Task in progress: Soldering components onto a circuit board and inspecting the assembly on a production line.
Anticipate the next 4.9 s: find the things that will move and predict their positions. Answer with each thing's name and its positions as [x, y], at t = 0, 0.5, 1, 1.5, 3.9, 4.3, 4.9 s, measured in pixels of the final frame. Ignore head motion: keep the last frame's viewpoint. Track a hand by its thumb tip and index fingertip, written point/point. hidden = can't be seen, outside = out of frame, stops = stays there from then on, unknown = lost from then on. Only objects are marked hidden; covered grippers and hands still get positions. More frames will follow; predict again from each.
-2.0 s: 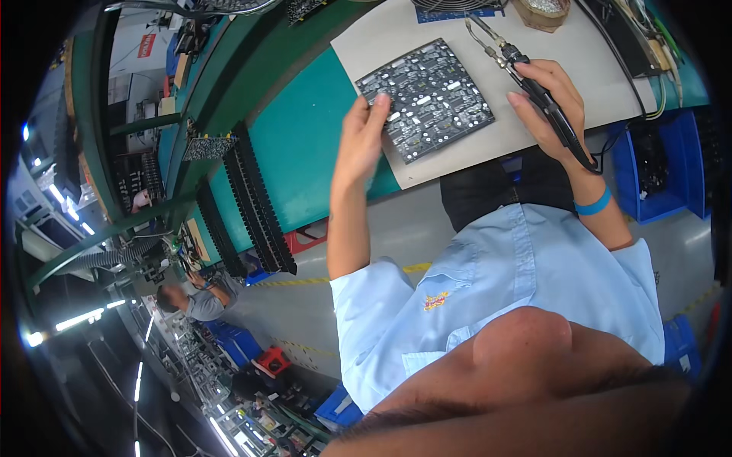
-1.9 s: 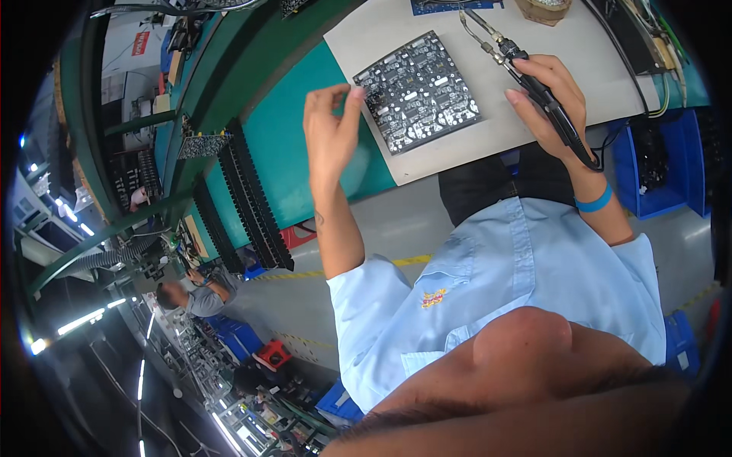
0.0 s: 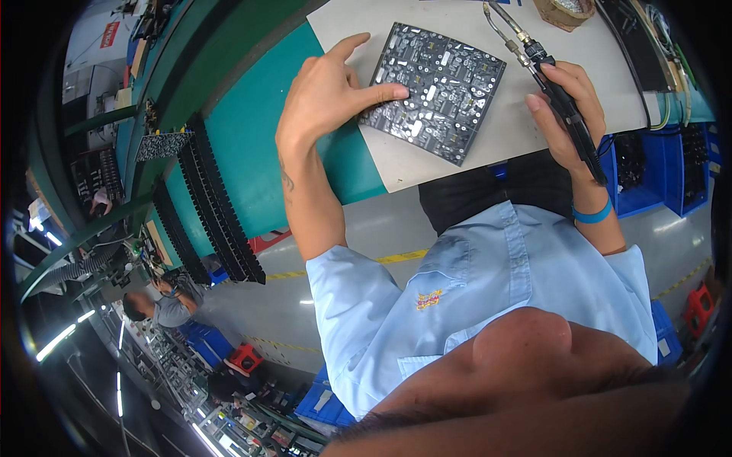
black circuit board panel: [435, 93] [434, 91] [422, 79] [397, 62] stops
black soldering iron with solder feeder: hidden [555, 89] [555, 90] [554, 90] [534, 138] [608, 70] [533, 140]
left hand: [395, 85]/[355, 58] [418, 57]/[406, 15] [388, 54]/[375, 28] [365, 30]/[353, 30] [361, 22]/[347, 20] stops

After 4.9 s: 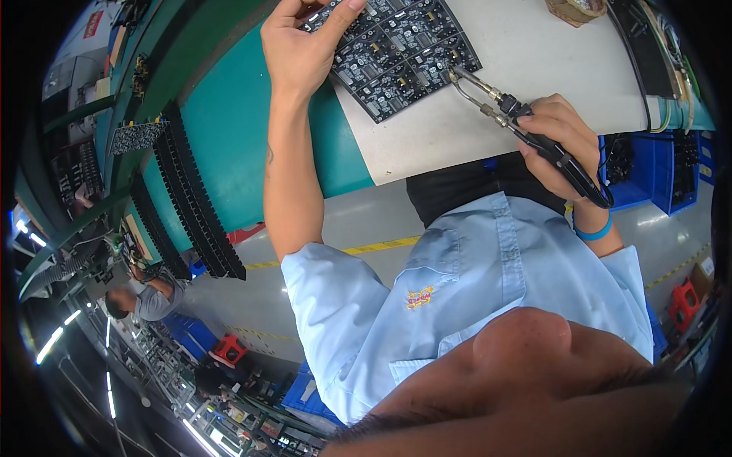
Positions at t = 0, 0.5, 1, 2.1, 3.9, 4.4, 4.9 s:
black soldering iron with solder feeder: [533, 135] [564, 114] [562, 89] hidden [531, 102] [528, 100] [611, 65]
right hand: [525, 146]/[518, 120] [561, 128]/[562, 100] [547, 102]/[558, 65] unknown

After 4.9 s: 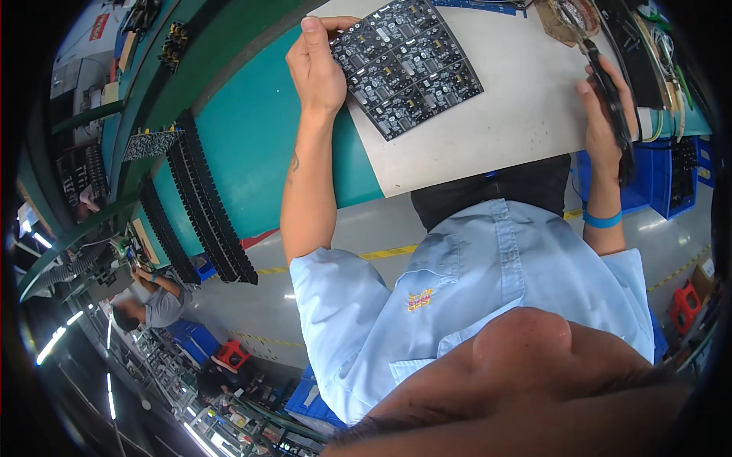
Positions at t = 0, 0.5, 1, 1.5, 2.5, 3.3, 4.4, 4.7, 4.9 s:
black circuit board panel: [406, 66] [407, 67] [406, 67] [404, 67] [407, 66] [404, 67] [422, 74] stops
black soldering iron with solder feeder: [603, 82] [537, 118] [523, 120] [521, 119] [589, 95] hidden [529, 114] [533, 109] [526, 107]
circuit board with yellow and blue components: [174, 46] [174, 46] [174, 46] [174, 46] [174, 46] [174, 46] [174, 46] outside [212, 7]
right hand: [584, 93]/[604, 70] [527, 134]/[524, 104] [515, 134]/[506, 107] [513, 133]/[505, 105] [563, 103]/[583, 73] unknown

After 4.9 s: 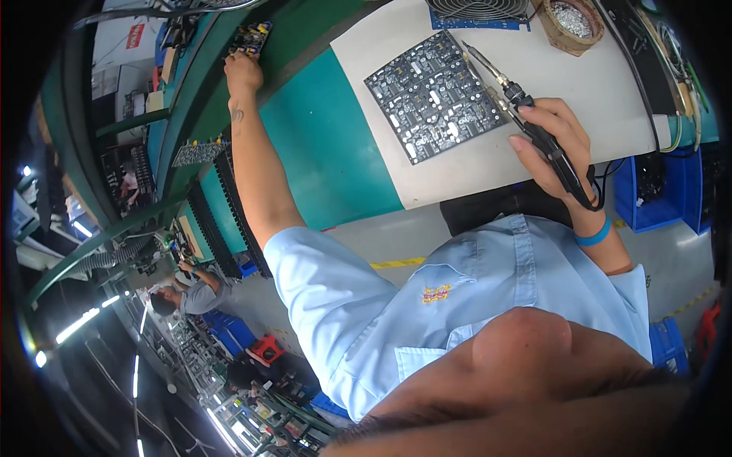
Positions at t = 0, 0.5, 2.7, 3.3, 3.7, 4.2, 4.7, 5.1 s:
black soldering iron with solder feeder: [533, 126] [531, 127] [538, 137] [539, 137] [563, 135] [609, 115] [556, 121] [555, 123]
circuit board with yellow and blue components: [249, 41] [261, 104] [267, 107] stops
left hand: [255, 55]/[244, 58] [275, 110]/[261, 114] [401, 60]/[405, 59] [403, 60]/[406, 59] [401, 60]/[405, 58] [396, 57]/[404, 57] [389, 53]/[405, 54] [389, 55]/[406, 54]
right hand: [516, 140]/[519, 110] [515, 141]/[517, 115] [529, 151]/[524, 123] [528, 150]/[524, 121] [550, 147]/[551, 115] [585, 120]/[604, 92] [539, 137]/[541, 109] [540, 138]/[542, 109]

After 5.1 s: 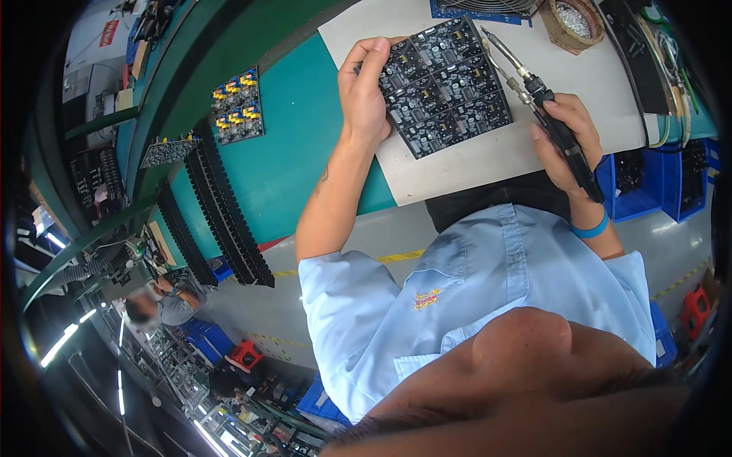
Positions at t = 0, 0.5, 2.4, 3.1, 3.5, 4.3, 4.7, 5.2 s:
black soldering iron with solder feeder: [551, 117] [549, 119] [520, 126] [611, 93] [603, 96] stops
left hand: [377, 44]/[395, 44] [380, 42]/[394, 43] [381, 44]/[397, 42] [383, 40]/[394, 42] [390, 46]/[395, 47] stops
right hand: [535, 131]/[540, 102] [534, 130]/[539, 104] [514, 137]/[507, 112] [594, 97]/[609, 74] [584, 100]/[598, 75] stops

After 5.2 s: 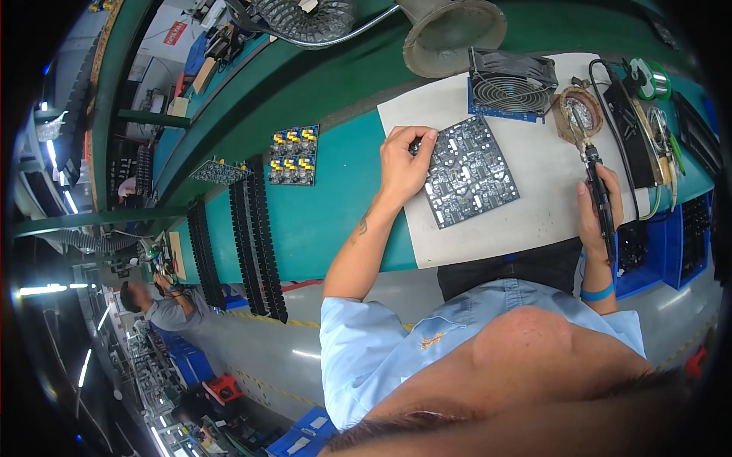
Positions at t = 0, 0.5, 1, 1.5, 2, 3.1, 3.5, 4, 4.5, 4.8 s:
black soldering iron with solder feeder: [597, 183] [614, 196] [589, 190] stops
right hand: [581, 188]/[593, 164] [593, 200]/[605, 180] [577, 191]/[587, 170] [573, 192]/[583, 172] [572, 195]/[583, 173] stops

